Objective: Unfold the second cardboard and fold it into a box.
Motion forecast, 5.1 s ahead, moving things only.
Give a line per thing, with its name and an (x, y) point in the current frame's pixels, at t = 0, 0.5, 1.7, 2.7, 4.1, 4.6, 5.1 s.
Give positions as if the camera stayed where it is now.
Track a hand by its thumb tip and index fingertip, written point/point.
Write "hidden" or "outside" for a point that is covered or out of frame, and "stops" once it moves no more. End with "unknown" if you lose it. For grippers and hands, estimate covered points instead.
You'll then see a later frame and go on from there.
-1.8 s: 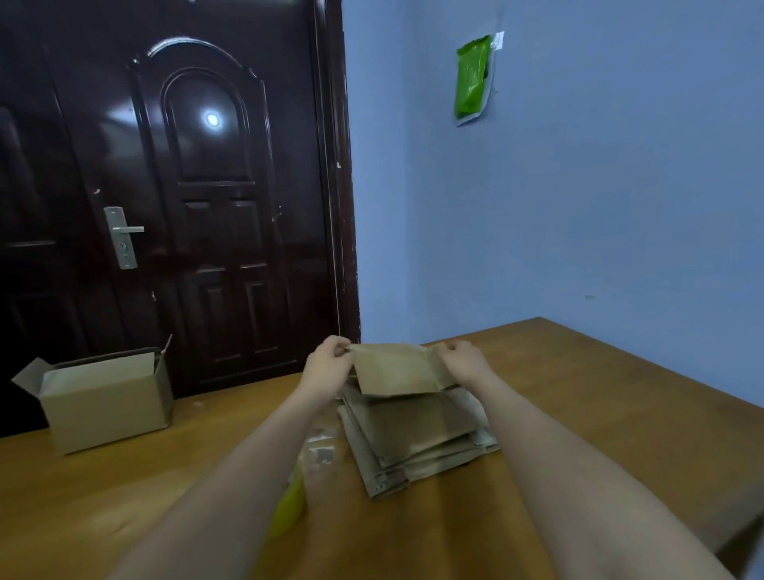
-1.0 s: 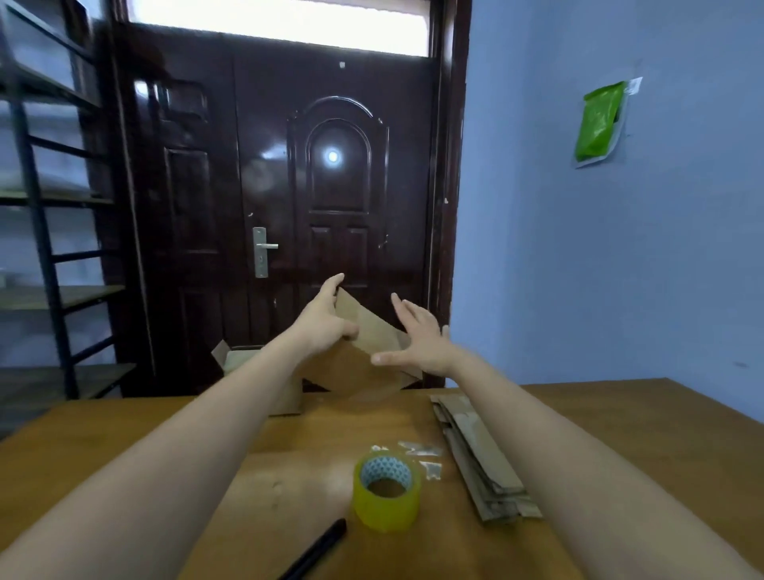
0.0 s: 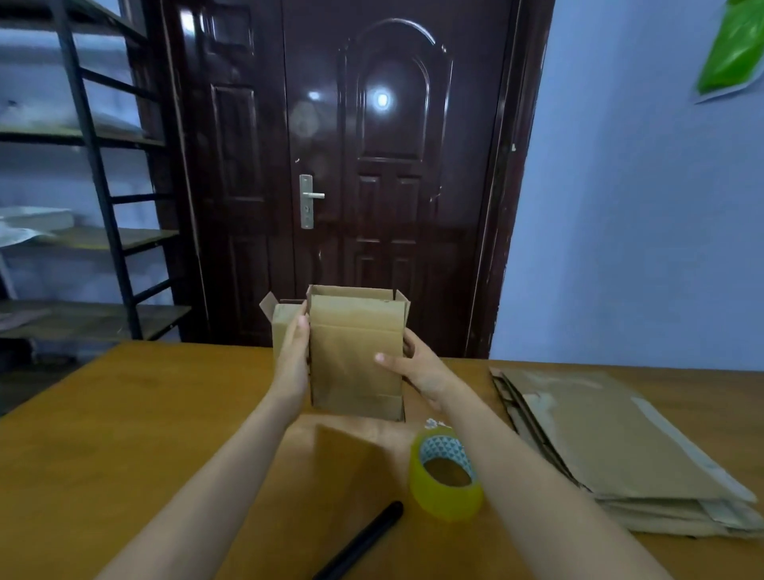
small brown cardboard box: (356, 354) (363, 375) (363, 377) (362, 380) (363, 389) stops
left hand: (304, 311)/(313, 295) (309, 363)/(305, 335) (322, 335)/(345, 337) (343, 351)/(343, 339) (335, 348)/(343, 342) (340, 354)/(340, 342) (401, 418)/(393, 427)
right hand: (366, 364)/(381, 332) (369, 372)/(381, 346) (380, 348)/(397, 315) (379, 351)/(396, 325) (397, 344)/(392, 344) (391, 348)/(393, 354) (441, 381)/(436, 392)

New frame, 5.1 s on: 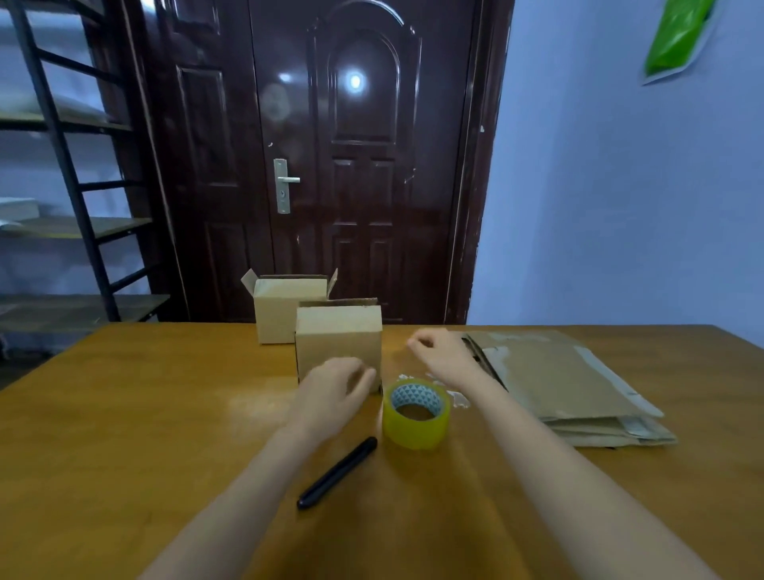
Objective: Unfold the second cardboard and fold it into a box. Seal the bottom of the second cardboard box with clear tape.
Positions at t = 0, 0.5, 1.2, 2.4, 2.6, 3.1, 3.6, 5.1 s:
yellowish roll of clear tape: (417, 414) (413, 413) (413, 410) (402, 386) (402, 387) (403, 393) (394, 392) (402, 407)
black utility knife: (338, 472) (320, 488) (327, 477) (361, 467) stops
left hand: (372, 364)/(366, 374) (416, 436)/(388, 423) (416, 436)/(399, 428) (424, 404)/(383, 343) (421, 398)/(389, 337) (416, 390)/(389, 345) (411, 391)/(381, 346) (420, 404)/(389, 356)
right hand: (409, 336)/(405, 347) (423, 405)/(412, 408) (417, 427)/(407, 414) (418, 383)/(411, 367) (416, 386)/(409, 360) (400, 364)/(399, 364) (412, 351)/(401, 360) (425, 356)/(413, 369)

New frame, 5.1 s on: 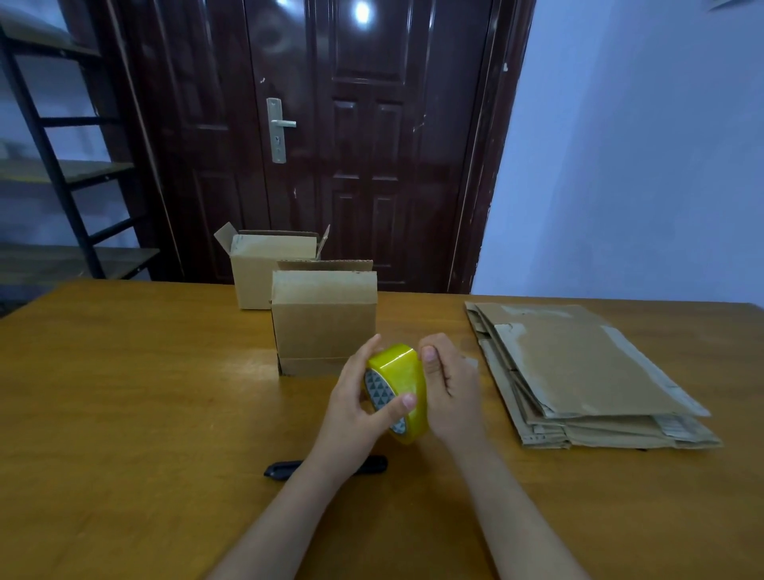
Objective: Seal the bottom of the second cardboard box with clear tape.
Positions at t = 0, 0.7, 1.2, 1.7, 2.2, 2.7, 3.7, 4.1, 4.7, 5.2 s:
yellowish roll of clear tape: (396, 392) (386, 370) (397, 387) (393, 394) (405, 383) (409, 387) (525, 292) (486, 251) (488, 295) (486, 249)
left hand: (418, 400)/(383, 334) (381, 367)/(360, 323) (371, 362)/(378, 355) (359, 361)/(365, 375) (370, 361)/(376, 377) (374, 363)/(366, 375) (374, 197)/(369, 161) (315, 155)/(295, 118) (270, 192)/(261, 167) (237, 207)/(232, 193)
right hand: (428, 339)/(412, 353) (404, 353)/(392, 378) (394, 365)/(393, 374) (381, 378)/(382, 386) (395, 367)/(397, 354) (392, 397)/(417, 398) (448, 275)/(499, 264) (570, 166)/(504, 223) (425, 288)/(459, 292) (432, 235)/(467, 235)

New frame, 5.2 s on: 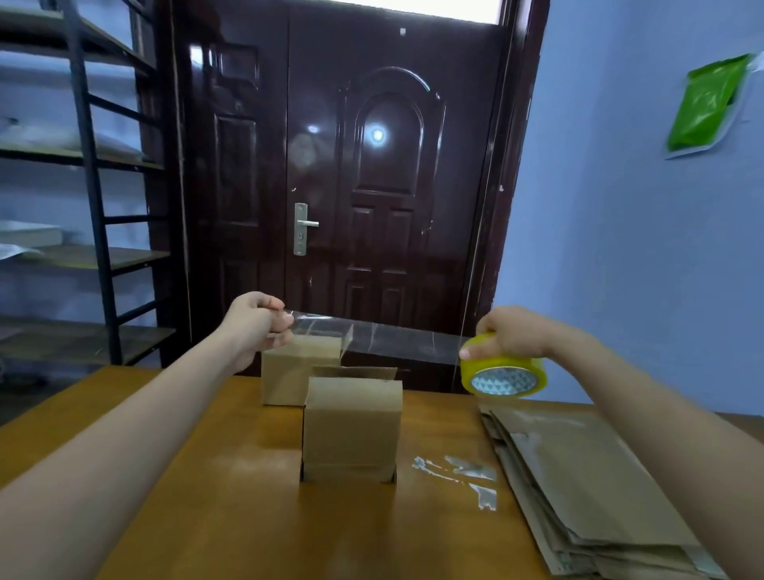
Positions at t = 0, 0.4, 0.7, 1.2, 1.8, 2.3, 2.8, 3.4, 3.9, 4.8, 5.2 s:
yellowish roll of clear tape: (503, 368) (500, 347) (513, 349) (538, 354) (518, 358) (513, 359) (510, 379) (481, 408) (474, 418) (467, 433) (491, 400)
left hand: (286, 321)/(284, 309) (295, 352)/(300, 352) (307, 347)/(307, 351) (334, 346)/(331, 349) (336, 353)/(337, 356) (327, 345)/(328, 353) (320, 347)/(319, 348) (305, 359)/(309, 358) (309, 361)/(315, 360) (308, 362)/(324, 368) (315, 361)/(330, 372)
right hand: (455, 353)/(484, 354) (452, 337)/(477, 330) (464, 338)/(489, 334) (490, 335)/(516, 336) (474, 337)/(501, 341) (471, 336)/(494, 341) (468, 348)/(493, 359) (440, 370)/(476, 377) (434, 382)/(462, 396) (428, 395)/(457, 407) (458, 354)/(483, 376)

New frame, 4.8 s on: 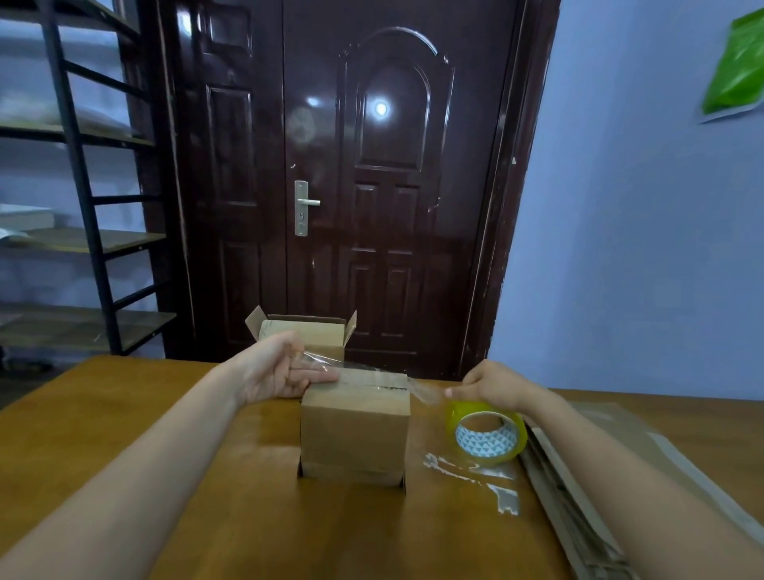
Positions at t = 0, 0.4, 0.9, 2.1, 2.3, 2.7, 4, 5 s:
yellowish roll of clear tape: (486, 432) (515, 396) (500, 410) (465, 442) (466, 443) (468, 441) (446, 446) (483, 453)
left hand: (305, 354)/(325, 360) (314, 353)/(332, 364) (308, 360)/(318, 352) (308, 361)/(305, 367) (307, 359)/(304, 366) (304, 375)/(309, 380) (388, 370)/(391, 352) (406, 434)/(413, 370)
right hand: (441, 388)/(474, 402) (476, 344)/(507, 369) (455, 364)/(493, 377) (422, 408)/(454, 412) (423, 405)/(454, 414) (424, 404)/(454, 414) (405, 412)/(423, 413) (444, 410)/(470, 424)

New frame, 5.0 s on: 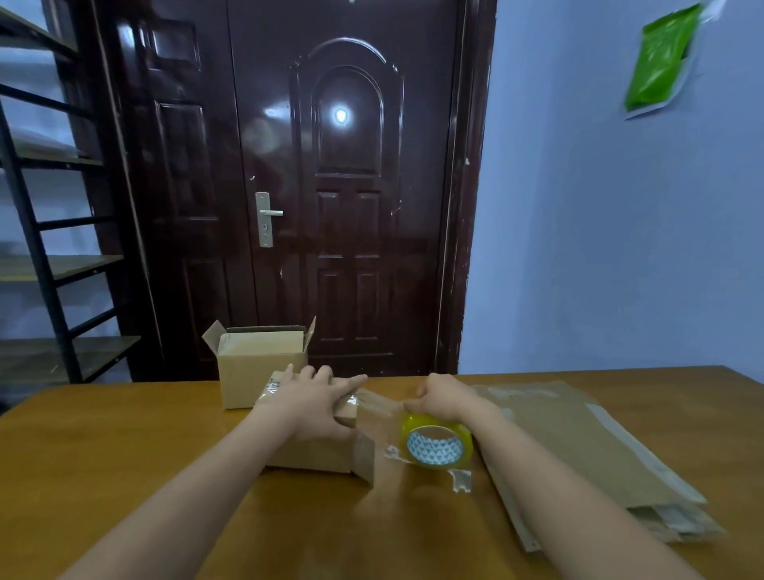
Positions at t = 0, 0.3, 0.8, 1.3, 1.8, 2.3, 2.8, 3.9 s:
small brown cardboard box: (313, 428) (298, 448) (305, 450) (285, 474) (293, 466) (290, 469) (292, 468) (307, 462)
yellowish roll of clear tape: (436, 439) (419, 452) (417, 451) (413, 453) (420, 450) (417, 444) stops
black utility knife: hidden outside outside outside outside outside (330, 543) (414, 413)
left hand: (362, 429)/(368, 368) (358, 439)/(365, 380) (369, 436)/(361, 383) (348, 467)/(346, 409) (353, 467)/(358, 410) (350, 466)/(357, 410) (353, 448)/(356, 409) (382, 380)/(409, 398)
right hand: (400, 403)/(424, 414) (380, 411)/(407, 422) (384, 407)/(406, 425) (375, 415)/(398, 429) (388, 401)/(402, 421) (334, 507)/(345, 501) (342, 547)/(340, 534) (423, 431)/(415, 415)

